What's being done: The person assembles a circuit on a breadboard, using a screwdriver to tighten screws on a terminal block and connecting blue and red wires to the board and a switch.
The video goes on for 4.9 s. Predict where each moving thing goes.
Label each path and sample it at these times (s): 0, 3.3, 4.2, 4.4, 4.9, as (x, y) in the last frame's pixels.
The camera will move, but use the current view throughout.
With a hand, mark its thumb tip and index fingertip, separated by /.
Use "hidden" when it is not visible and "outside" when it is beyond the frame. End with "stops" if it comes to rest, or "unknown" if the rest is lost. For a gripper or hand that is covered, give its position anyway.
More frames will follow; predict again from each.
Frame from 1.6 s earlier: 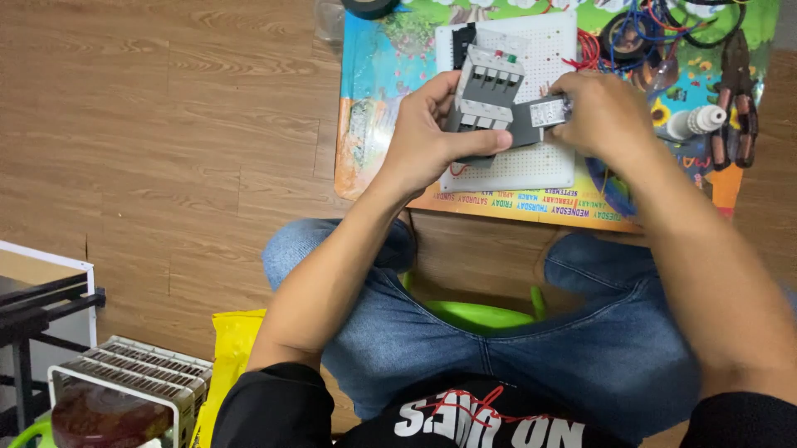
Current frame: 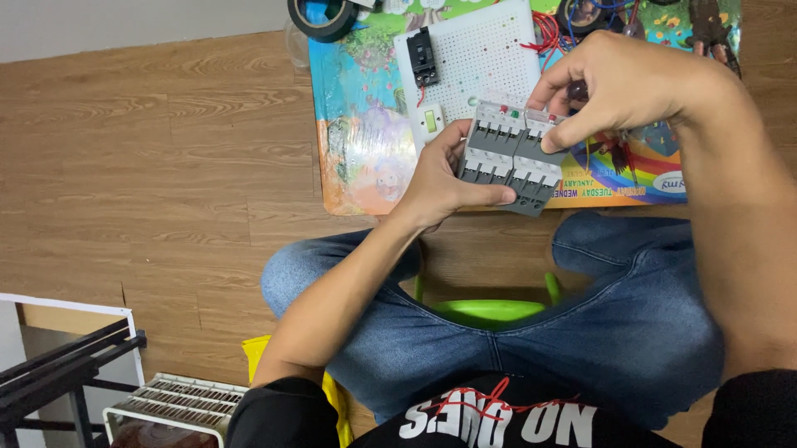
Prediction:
gray contactor block with red and green buttons: (491, 147) (478, 143) (462, 129) (458, 127) (434, 118)
gray contactor block with red and green buttons: (538, 162) (522, 152) (482, 130) (471, 129) (482, 112)
screwdriver with translucent red handle: hidden (606, 50) (556, 131) (681, 84) hidden
left hand: (513, 196)/(496, 133) (506, 182)/(487, 135) (496, 163)/(465, 111) (491, 164)/(457, 109) (472, 163)/(434, 96)
right hand: (549, 147)/(536, 117) (715, 16)/(638, 7) (586, 167)/(634, 136) (736, 55)/(687, 55) (543, 103)/(529, 88)

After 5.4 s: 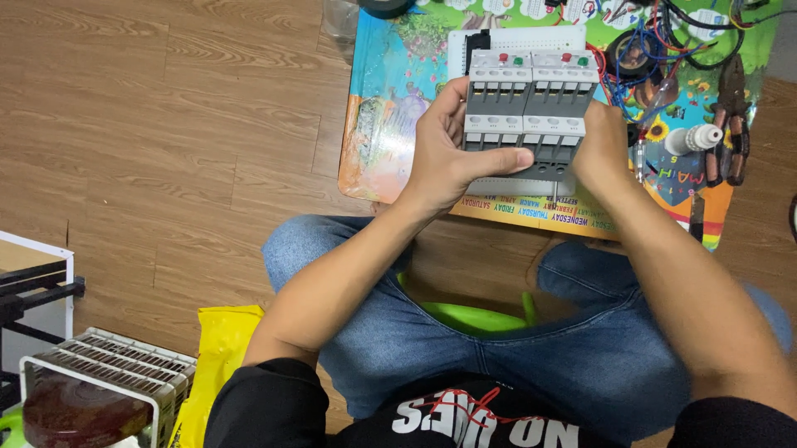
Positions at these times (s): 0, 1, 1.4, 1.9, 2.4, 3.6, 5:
gray contactor block with red and green buttons: (497, 107) (508, 112) (509, 114) (510, 140) (529, 143) (519, 103) (516, 140)
gray contactor block with red and green buttons: (557, 109) (578, 116) (640, 102) (588, 93) (588, 93) (592, 101) (578, 141)
left hand: (529, 158)/(499, 83) (538, 163)/(509, 88) (533, 150)/(538, 102) (503, 170)/(533, 106) (532, 174)/(538, 138) (544, 159)/(503, 55) (525, 163)/(543, 106)
right hand: (572, 131)/(574, 137) (593, 152)/(588, 75) (597, 142)/(633, 73) (570, 142)/(578, 111) (516, 198)/(559, 147) (579, 146)/(602, 102) (548, 160)/(570, 112)

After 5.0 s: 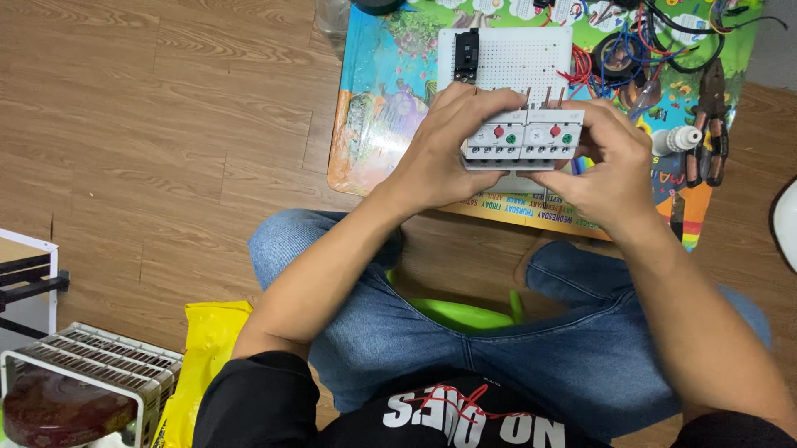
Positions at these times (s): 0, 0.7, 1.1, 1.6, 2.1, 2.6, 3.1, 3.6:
gray contactor block with red and green buttons: (496, 137) (493, 134) (489, 137) (510, 107) (525, 40) (519, 49) (524, 53) (533, 56)
gray contactor block with red and green buttons: (550, 137) (545, 135) (541, 138) (564, 104) (572, 30) (559, 40) (558, 45) (565, 51)
left hand: (505, 160)/(520, 104) (488, 167)/(510, 101) (493, 169)/(509, 108) (511, 129)/(538, 62) (534, 65)/(520, 14) (526, 73)/(510, 42) (533, 72)/(505, 66) (541, 75)/(513, 67)
right hand: (528, 158)/(549, 111) (524, 156)/(538, 124) (519, 164)/(536, 123) (547, 138)/(548, 101) (560, 64)/(578, 30) (550, 72)/(572, 52) (547, 73)/(564, 47) (557, 80)/(580, 67)

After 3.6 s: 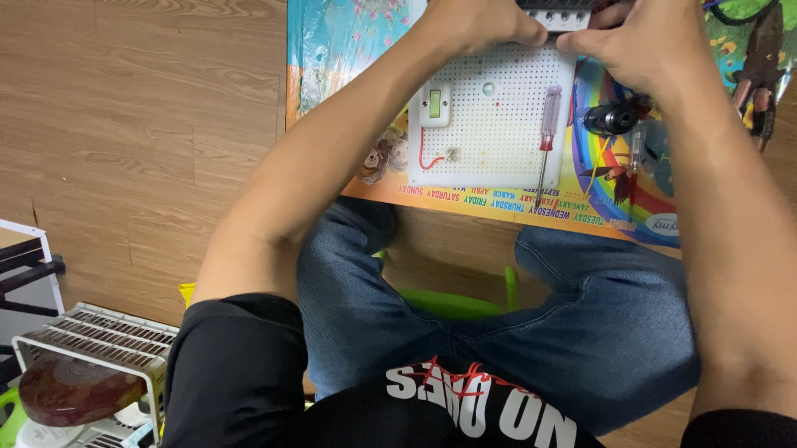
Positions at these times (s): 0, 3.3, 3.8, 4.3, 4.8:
gray contactor block with red and green buttons: (533, 11) (536, 17) (534, 5) outside outside
gray contactor block with red and green buttons: (572, 12) (568, 17) (575, 1) outside outside
left hand: (543, 37)/(506, 27) (537, 26)/(511, 21) (552, 30)/(523, 19) outside (536, 11)/outside
right hand: (564, 41)/(596, 23) (564, 36)/(569, 15) (551, 23)/outside (585, 14)/outside (568, 8)/outside

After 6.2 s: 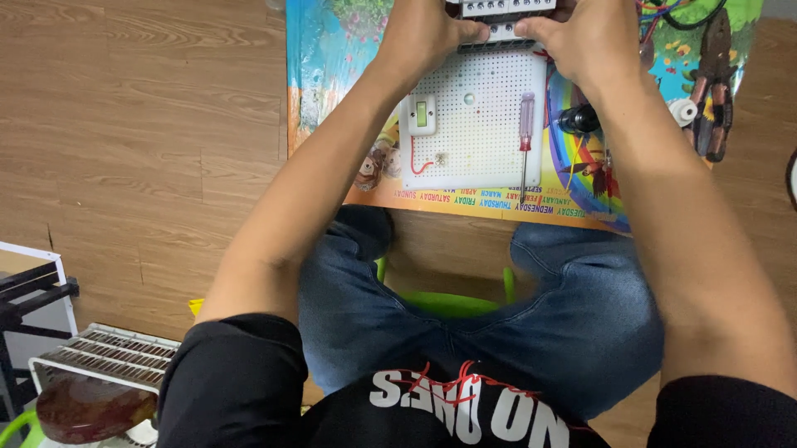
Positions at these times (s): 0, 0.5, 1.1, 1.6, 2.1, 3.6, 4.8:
left hand: (486, 31)/outside (484, 37)/(459, 15) (479, 42)/(461, 2) (423, 37)/outside (416, 104)/(383, 90) (418, 81)/(410, 103) (511, 152)/(524, 149)
right hand: (520, 25)/(536, 6) (518, 23)/(548, 8) (512, 28)/(533, 4) (587, 68)/(584, 56) (510, 137)/(540, 104) (588, 73)/(593, 88) (531, 152)/(537, 139)

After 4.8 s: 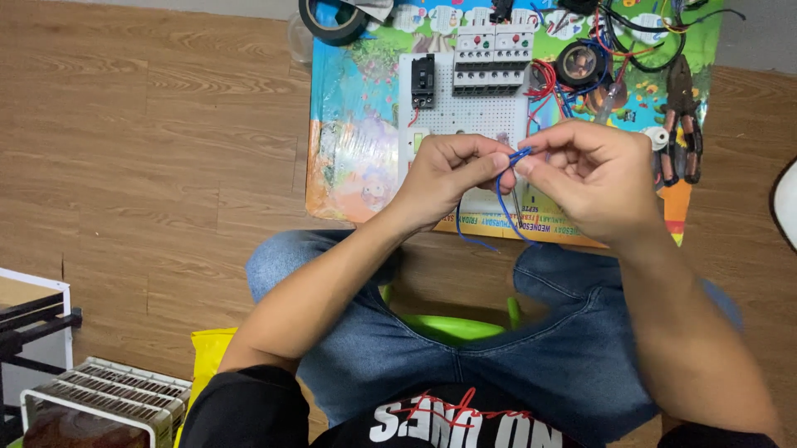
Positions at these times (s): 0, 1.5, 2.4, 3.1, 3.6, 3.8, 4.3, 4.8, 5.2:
short blue wires: (514, 158) (513, 166) (510, 176) (502, 156) (511, 182) (515, 184) (538, 211) (522, 198) (497, 204)
left hand: (503, 159)/(514, 158) (503, 174)/(502, 180) (501, 181)/(500, 185) (492, 161)/(490, 171) (501, 179)/(498, 191) (508, 182)/(503, 195) (508, 222)/(529, 201) (514, 202)/(524, 194) (492, 209)/(501, 205)
right hand: (520, 159)/(525, 149) (536, 155)/(537, 159) (527, 166)/(527, 168) (719, 115)/(734, 131) (550, 179)/(558, 162) (530, 197)/(543, 166) (525, 214)/(534, 201) (529, 195)/(549, 199) (515, 199)/(513, 205)

